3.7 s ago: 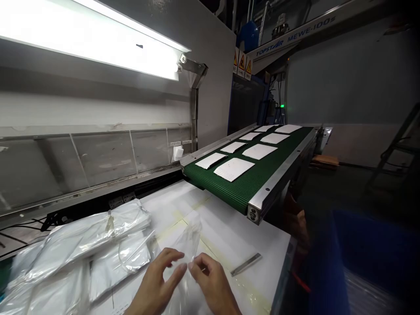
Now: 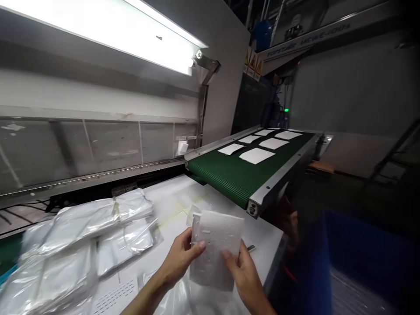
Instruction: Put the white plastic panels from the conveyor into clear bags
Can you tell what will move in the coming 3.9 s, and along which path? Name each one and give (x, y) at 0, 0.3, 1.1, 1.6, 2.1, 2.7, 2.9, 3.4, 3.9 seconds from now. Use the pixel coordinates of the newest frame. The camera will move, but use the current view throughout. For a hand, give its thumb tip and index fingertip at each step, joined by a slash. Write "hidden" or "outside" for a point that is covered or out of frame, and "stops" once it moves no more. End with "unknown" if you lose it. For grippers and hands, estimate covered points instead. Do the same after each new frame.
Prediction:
white plastic panel: (215, 249) (218, 266) (210, 263) (205, 262) (206, 255) (215, 266) (218, 268) (216, 272) (215, 277)
white plastic panel: (198, 232) (221, 263) (212, 263) (207, 263) (213, 255) (226, 264) (229, 266) (225, 272) (221, 276)
clear plastic bag: (196, 219) (196, 219) (205, 242) (203, 232) (213, 226) (224, 235) (231, 235) (226, 246) (221, 253)
left hand: (206, 240)/(210, 230) (215, 250)/(214, 246) (200, 221)/(197, 220) (191, 229)/(192, 232) unknown
right hand: (225, 246)/(221, 234) (222, 270)/(227, 253) unknown

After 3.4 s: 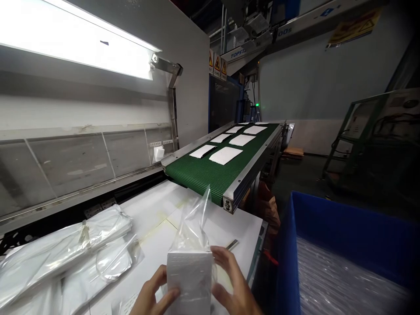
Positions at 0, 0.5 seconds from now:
left hand: (179, 286)/(180, 274) (179, 273)/(179, 267)
right hand: (212, 281)/(213, 253) (196, 300)/(203, 265)

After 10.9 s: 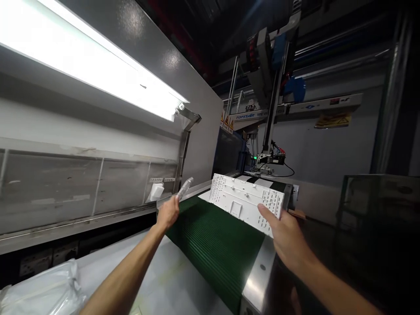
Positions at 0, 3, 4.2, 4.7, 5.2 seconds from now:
white plastic panel: (246, 201) hidden hidden outside outside
white plastic panel: (184, 188) hidden hidden outside outside

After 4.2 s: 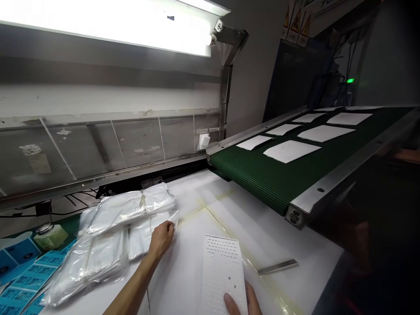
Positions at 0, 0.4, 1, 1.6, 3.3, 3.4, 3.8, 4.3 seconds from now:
white plastic panel: hidden (202, 248) (185, 226) (199, 244) hidden (177, 292) (177, 301) (208, 279)
white plastic panel: hidden (202, 248) (185, 226) (198, 244) hidden (177, 292) (177, 301) (208, 279)
clear plastic bag: (156, 231) (153, 230) (159, 225) (160, 226) (141, 287) (146, 292) (154, 314) (167, 299)
left hand: (172, 226)/(175, 229) (173, 224)/(174, 230) (165, 214)/(166, 218) (176, 223)/(176, 227) outside outside outside (150, 298)/(153, 296)

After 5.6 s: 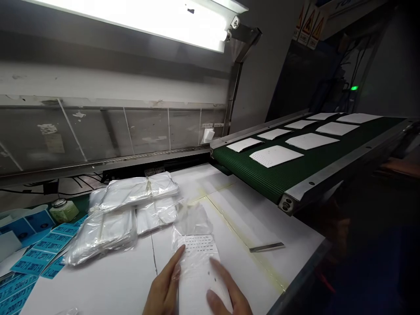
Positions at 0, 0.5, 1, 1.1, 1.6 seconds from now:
white plastic panel: (199, 276) (195, 268) (195, 272) (194, 273) (194, 287)
white plastic panel: (199, 276) (195, 266) (195, 270) (194, 270) (194, 285)
clear plastic bag: (196, 254) (194, 256) (204, 262) (200, 261) (200, 259)
left hand: (181, 268)/(182, 248) (179, 265)/(171, 254) (187, 268)/(188, 255) (186, 271)/(187, 259) (181, 300)/(184, 279)

